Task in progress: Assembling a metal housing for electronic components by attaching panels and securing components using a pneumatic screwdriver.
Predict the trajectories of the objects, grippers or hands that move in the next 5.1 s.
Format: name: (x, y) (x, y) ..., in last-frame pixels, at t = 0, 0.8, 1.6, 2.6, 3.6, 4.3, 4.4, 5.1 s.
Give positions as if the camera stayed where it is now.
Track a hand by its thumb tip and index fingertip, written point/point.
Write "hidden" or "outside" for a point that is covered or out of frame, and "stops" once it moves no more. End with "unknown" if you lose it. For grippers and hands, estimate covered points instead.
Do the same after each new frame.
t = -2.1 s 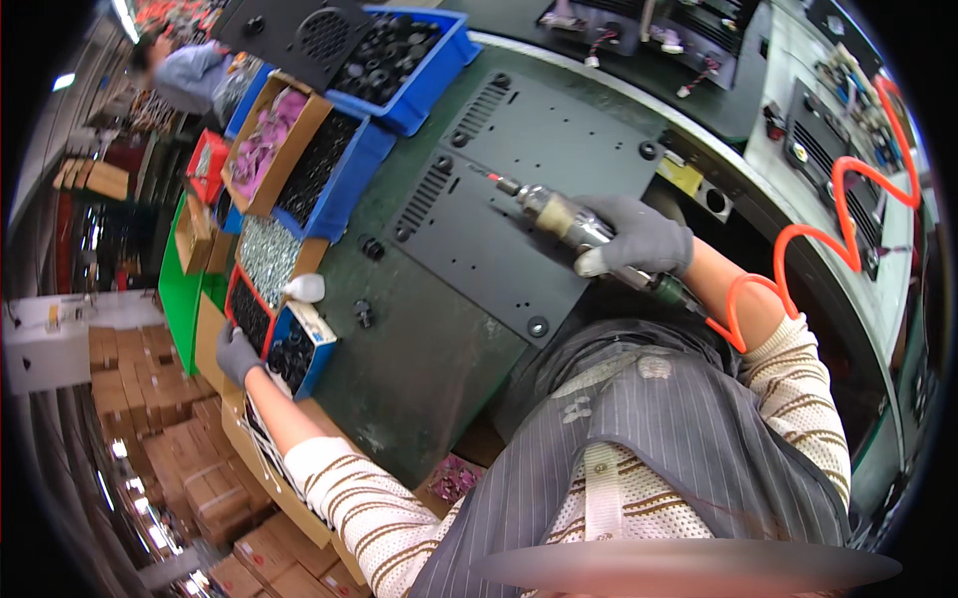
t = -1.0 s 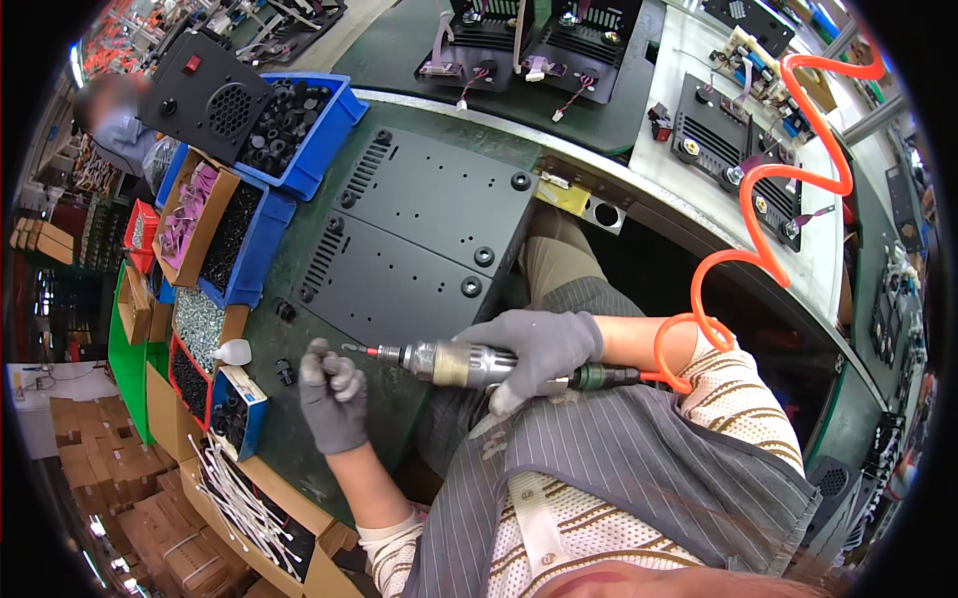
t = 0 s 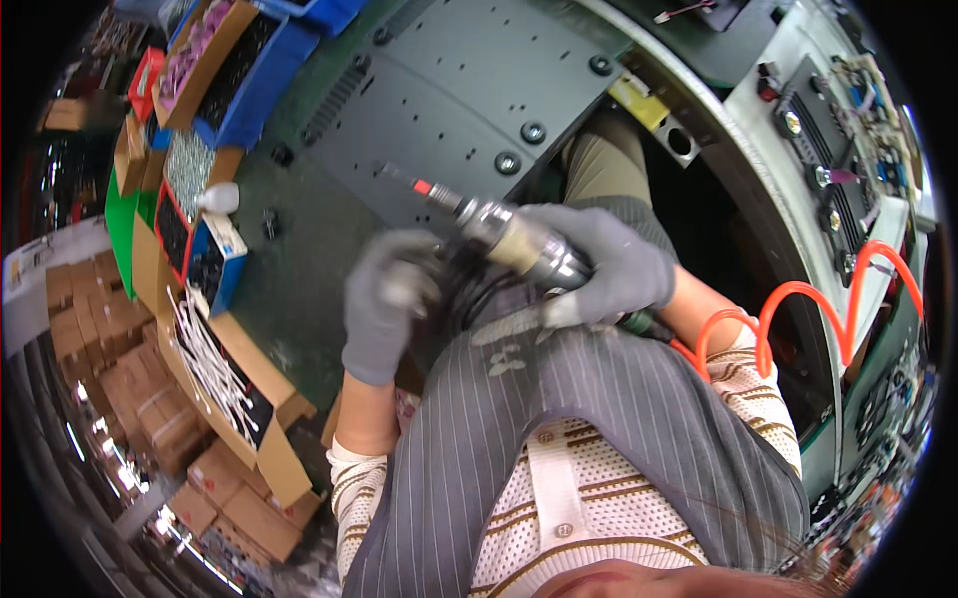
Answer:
pneumatic screwdriver with orange hose: (536, 254) (610, 250) (581, 313) (583, 321) (690, 285) (739, 180) (732, 156) (741, 121)
black L-shaped metal housing panel: (404, 149) (370, 152) (368, 125) (364, 122) (348, 132) (356, 133) (356, 133) (368, 204)
left hand: (437, 276)/(436, 239) (419, 272)/(374, 256) (426, 217)/(397, 191) (424, 218)/(389, 200) (413, 218)/(387, 178) (247, 283)/(275, 240) (245, 325)/(281, 278) (299, 354)/(264, 340)
right hand: (552, 315)/(512, 228) (653, 310)/(594, 209) (611, 375)/(568, 286) (594, 379)/(558, 290) (666, 346)/(639, 269) (726, 148)/(703, 162) (745, 146)/(707, 154) (545, 182)/(541, 181)

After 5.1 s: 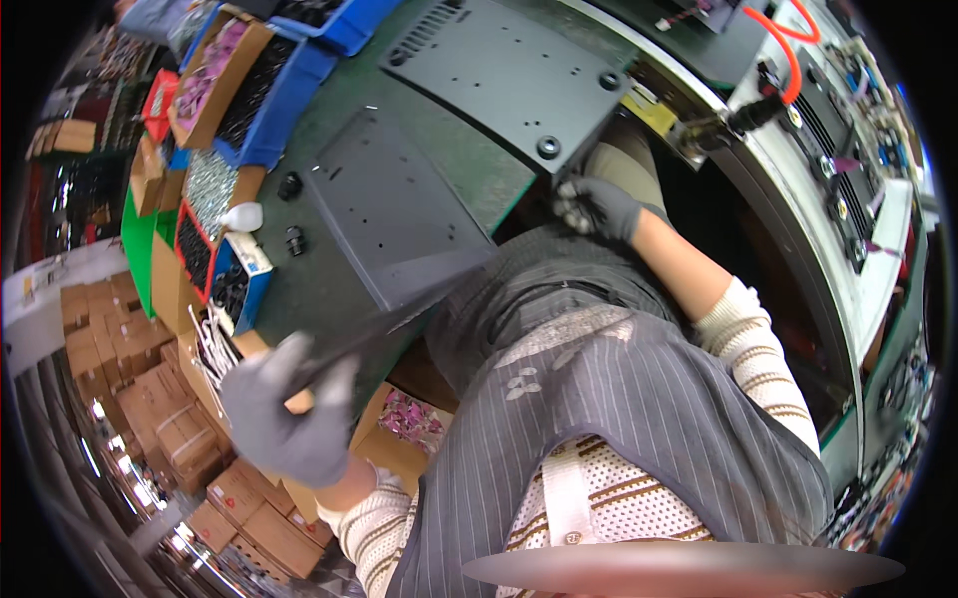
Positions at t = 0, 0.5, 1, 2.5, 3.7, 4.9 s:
black L-shaped metal housing panel: (401, 217) (398, 222) (388, 166) stops
black L-shaped metal housing panel: (509, 75) (611, 37) (446, 56) (505, 32) (520, 61) (497, 54)
red rocker switch: hidden hidden hidden (646, 164) outside hidden
left hand: (335, 364)/(300, 350) (427, 322)/(366, 286) (462, 254)/(451, 247) (647, 136)/(676, 134) (599, 3)/outside outside
right hand: (563, 193)/(558, 191) (713, 127)/(703, 90) outside/(562, 3) (666, 236)/(661, 189) (633, 10)/outside (619, 8)/outside

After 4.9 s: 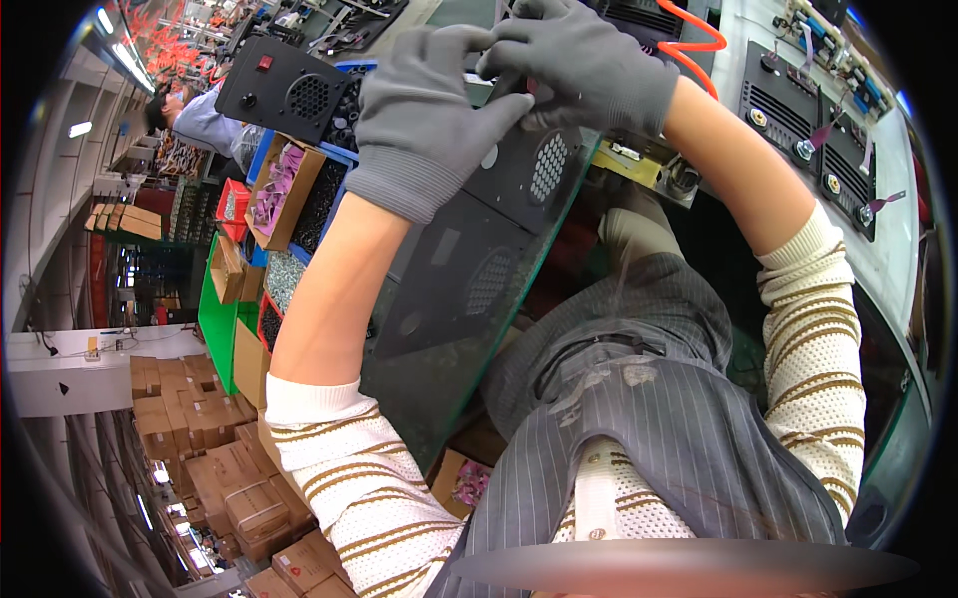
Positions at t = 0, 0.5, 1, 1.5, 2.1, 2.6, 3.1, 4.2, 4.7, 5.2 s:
black L-shaped metal housing panel: (434, 262) (434, 262) (434, 262) (410, 260) (449, 271) (428, 254) (435, 261) stops
black L-shaped metal housing panel: (486, 164) (459, 156) (459, 156) (459, 156) (459, 156) (473, 151) (485, 149) stops
red rocker switch: hidden (451, 87) (471, 250) (451, 252) (446, 218) stops
black plastic cable gland: (362, 278) (362, 278) (362, 278) (362, 278) (362, 278) (362, 278) (362, 278) (558, 342) (565, 333) (579, 299)
left hand: (535, 100)/(471, 39) (444, 24)/outside (210, 201)/(181, 212) (428, 265)/(379, 251) (438, 242)/(397, 245) (487, 342)/(476, 324) (399, 298)/(362, 289) (420, 370)/(420, 338) (328, 350)/(321, 344) (320, 361)/(312, 356)
right hand: (542, 110)/(492, 49) (494, 123)/(452, 30) (491, 270)/(474, 232) (468, 260)/(437, 232) (478, 227)/(463, 177) (572, 163)/(577, 121) (578, 159)/(577, 130) (545, 367)/(515, 350) (559, 357)/(531, 332) (563, 325)/(536, 300)

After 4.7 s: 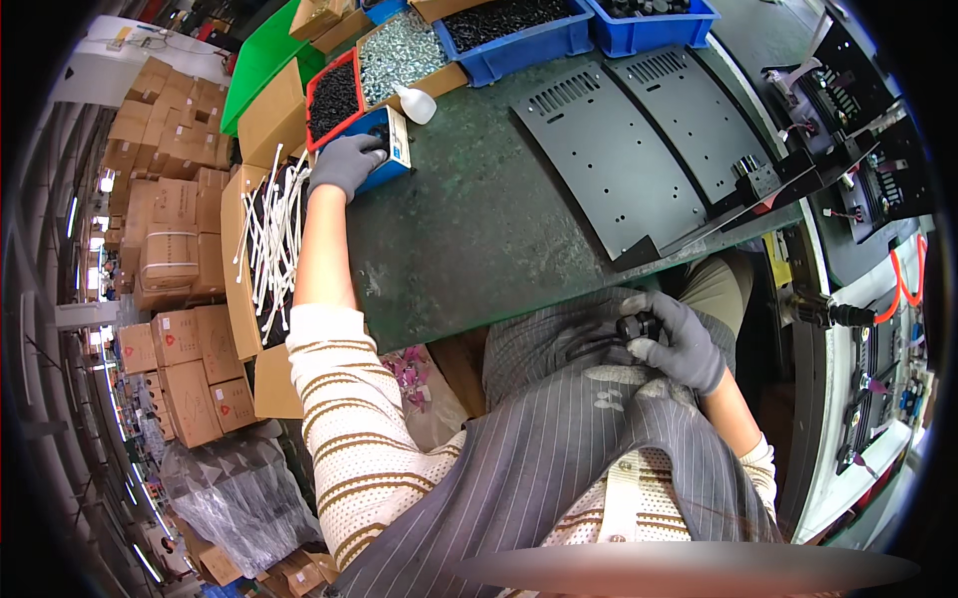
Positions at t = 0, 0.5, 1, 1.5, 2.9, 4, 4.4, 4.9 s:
black plastic cable gland: (635, 326) (671, 310) (681, 300) (683, 295) (802, 244) (811, 193) (817, 190) (821, 191)
black plastic lock nut: hidden hidden hidden hidden (700, 131) (809, 175) (815, 177) (827, 164)
left hand: (382, 151)/(376, 139) (361, 155)/(354, 144) (360, 153)/(354, 142) (365, 139)/(360, 136) (698, 120)/(706, 128) (812, 173)/(802, 168) (808, 188)/(817, 168) (829, 87)/(851, 120)
right hand: (638, 351)/(632, 310) (670, 332)/(663, 289) (680, 322)/(675, 281) (676, 315)/(676, 277) (800, 268)/(822, 239) (818, 198)/(826, 192) (815, 200)/(826, 193) (817, 202)/(821, 201)

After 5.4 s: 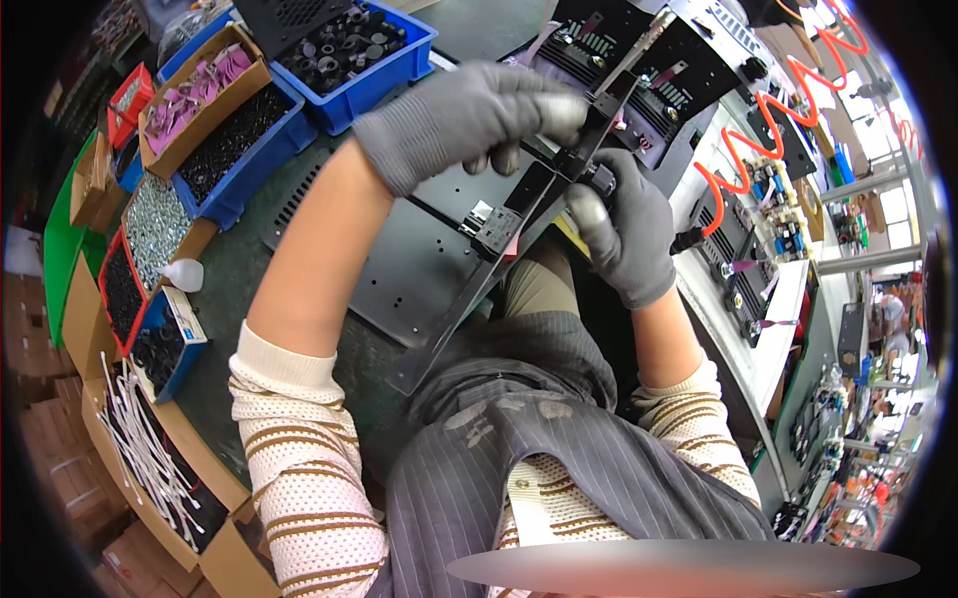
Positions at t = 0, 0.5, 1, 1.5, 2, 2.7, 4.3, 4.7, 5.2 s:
black L-shaped metal housing panel: (407, 272) (407, 272) (407, 272) (407, 272) (365, 249) (405, 252) (392, 223) (370, 216) (363, 222)
black plastic cable gland: (587, 170) (564, 169) (572, 160) (615, 178) (615, 178) (615, 178) (615, 178) (615, 178) hidden
black plastic cable gland: hidden hidden hidden (656, 305) (541, 296) (529, 306) (529, 309) (534, 308) (540, 295)
black plastic lock nut: (570, 163) (532, 151) hidden hidden hidden hidden hidden hidden hidden
black plastic lock nut: hidden hidden hidden hidden hidden hidden (490, 265) (509, 262) (523, 250)
left hand: (578, 117)/(579, 117) (549, 174)/(562, 141) (543, 134)/(532, 119) (598, 283)/(456, 21) (436, 353)/(418, 343) (375, 244)/(365, 231) (489, 316)/(498, 249) (486, 326)/(502, 256) (444, 261)/(477, 202)
right hand: (574, 194)/(592, 166) (566, 187)/(591, 171) (554, 183)/(558, 179) (527, 322)/(536, 234) (530, 326)/(553, 274) (492, 336)/(525, 266) (498, 348)/(524, 271) (511, 338)/(534, 276) (510, 331)/(528, 276)

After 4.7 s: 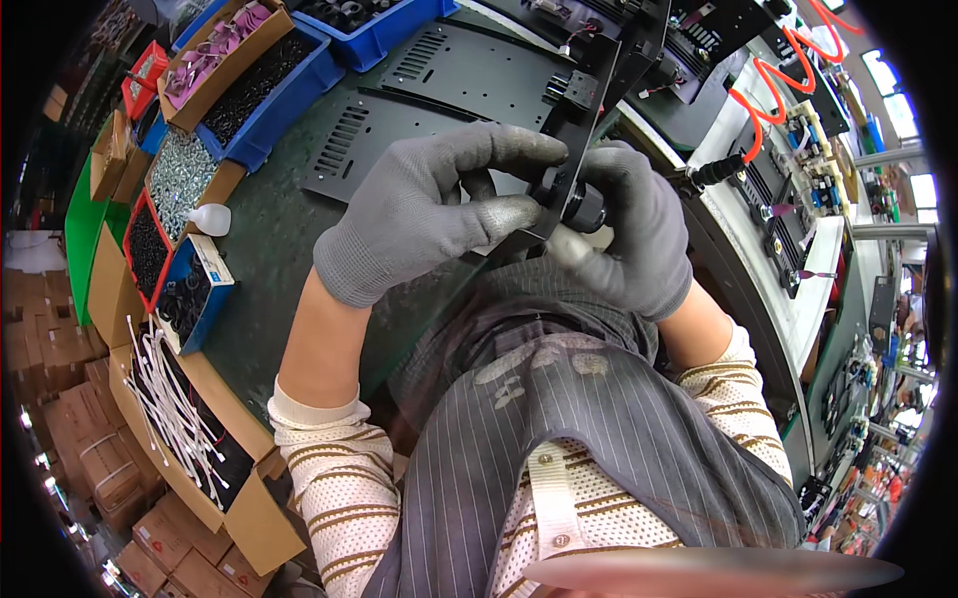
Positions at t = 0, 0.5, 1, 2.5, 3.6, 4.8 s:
black L-shaped metal housing panel: (404, 132) (396, 140) (492, 145) (412, 161) (434, 171) (461, 139)
small white glue bottle: (211, 218) (211, 218) (211, 218) (211, 218) (213, 217) (439, 215)
left hand: (531, 218)/(544, 154) (487, 129)/(516, 96) (426, 88)/(522, 77) (554, 206)/(555, 151) (215, 223)/(189, 229) (427, 254)/(428, 189)
right hand: (557, 233)/(579, 175) (556, 230)/(572, 176) (561, 229)/(573, 174) (552, 225)/(561, 168) (550, 190)/(552, 162) (541, 197)/(545, 170)

